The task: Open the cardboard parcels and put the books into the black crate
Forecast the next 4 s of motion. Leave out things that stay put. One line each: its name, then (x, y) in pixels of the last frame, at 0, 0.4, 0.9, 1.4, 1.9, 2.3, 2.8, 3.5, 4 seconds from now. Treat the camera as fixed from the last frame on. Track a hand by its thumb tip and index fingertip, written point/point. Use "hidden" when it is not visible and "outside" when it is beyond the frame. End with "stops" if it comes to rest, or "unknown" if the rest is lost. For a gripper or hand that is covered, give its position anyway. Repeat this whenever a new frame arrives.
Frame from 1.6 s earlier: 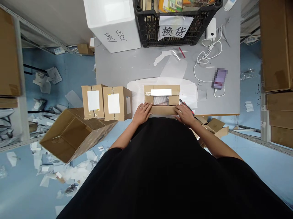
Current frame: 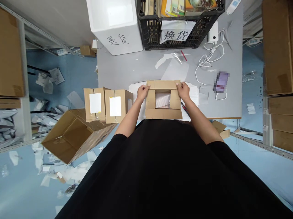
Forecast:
small pink book: (163, 102) (163, 102) (163, 102) (163, 102) (163, 102) (163, 102) (162, 102) (161, 102) (161, 89)
white foam wrapping sheet: (163, 100) (163, 100) (163, 100) (163, 100) (163, 100) (163, 100) (162, 100) (161, 99) (161, 87)
left hand: (149, 86)/(146, 89) (149, 87)/(151, 87) (160, 103)/(153, 89) (141, 101)/(137, 94) (145, 100)/(147, 97) (144, 98)/(145, 95) (156, 98)/(155, 95) (159, 103)/(155, 95) (158, 92)/(157, 87)
right hand: (177, 84)/(178, 86) (178, 86)/(178, 87) (168, 102)/(178, 91) (189, 99)/(189, 97) (180, 99)/(178, 99) (180, 98)/(180, 95) (167, 98)/(166, 96) (166, 102)/(164, 97) (167, 91)/(164, 88)

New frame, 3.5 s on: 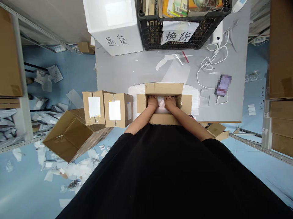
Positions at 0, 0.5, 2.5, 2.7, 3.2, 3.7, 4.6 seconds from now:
cardboard parcel with white label: (164, 103) (164, 103) (163, 72) (164, 72) (212, 102) (220, 161) hidden
small pink book: (161, 105) (161, 93) (161, 111) stops
white foam wrapping sheet: (161, 103) (161, 92) (161, 113) stops
left hand: (159, 107)/(155, 98) (158, 96)/(157, 91) (143, 90)/(144, 89) (144, 84)/(146, 83) (186, 96)/(188, 97) (206, 136)/(205, 138) (157, 104)/(158, 102)
right hand: (166, 105)/(164, 100) (167, 95)/(165, 92) (179, 91)/(176, 90) (180, 83)/(176, 82) (217, 124)/(210, 119) (207, 180)/(205, 175) (184, 111)/(183, 110)

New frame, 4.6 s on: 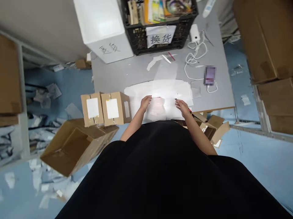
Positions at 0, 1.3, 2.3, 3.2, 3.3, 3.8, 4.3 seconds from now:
small pink book: (157, 106) (152, 103) stops
white foam wrapping sheet: (157, 108) (153, 106) (164, 104) (168, 104) (169, 105) (168, 103) (172, 105)
left hand: (150, 97)/(152, 96) (150, 108)/(147, 106) (158, 108)/(155, 104) (147, 107)/(146, 105) (149, 109)/(146, 106) (157, 107)/(151, 102) (153, 110)/(147, 103)
right hand: (178, 101)/(176, 101) (157, 107)/(156, 104) (169, 103)/(169, 103) (186, 101)/(185, 101) (187, 101)/(186, 101) (177, 94)/(175, 94) (157, 106)/(156, 106)

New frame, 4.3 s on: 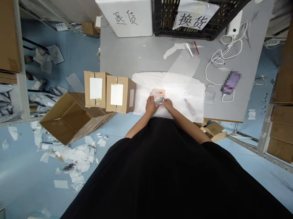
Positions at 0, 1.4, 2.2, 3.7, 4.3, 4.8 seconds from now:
small pink book: (158, 97) (162, 99) (167, 103) (168, 105) (166, 104) (163, 105)
left hand: (159, 105)/(154, 97) (158, 103)/(156, 102) (163, 106)/(164, 103) (167, 105)/(165, 105) (163, 107)/(159, 104) (160, 107)/(159, 103)
right hand: (164, 103)/(163, 102) (167, 103)/(168, 102) (169, 104)/(172, 105) (168, 107)/(170, 106) (172, 109)/(172, 107) (167, 109)/(169, 107)

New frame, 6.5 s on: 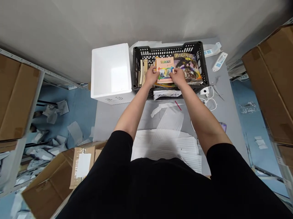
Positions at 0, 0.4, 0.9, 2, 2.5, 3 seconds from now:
cardboard parcel with white label: (110, 164) (110, 164) (110, 164) (110, 164) (112, 165) (130, 161)
left hand: (158, 73)/(157, 68) (156, 86)/(156, 83) (142, 151)/(144, 148) (109, 187)/(112, 183) unknown
right hand: (168, 70)/(169, 71) (170, 86)/(170, 83) (166, 151)/(163, 147) (115, 142)/(116, 140) (112, 150)/(112, 149) (146, 155)/(145, 148)

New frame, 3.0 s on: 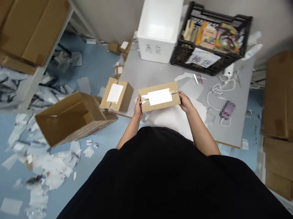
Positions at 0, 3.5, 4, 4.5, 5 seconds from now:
cardboard parcel with white label: (159, 97) (178, 111) (184, 109) (175, 113) (176, 109)
left hand: (140, 96)/(146, 96) (165, 109)/(165, 104) (168, 103)/(168, 100) unknown

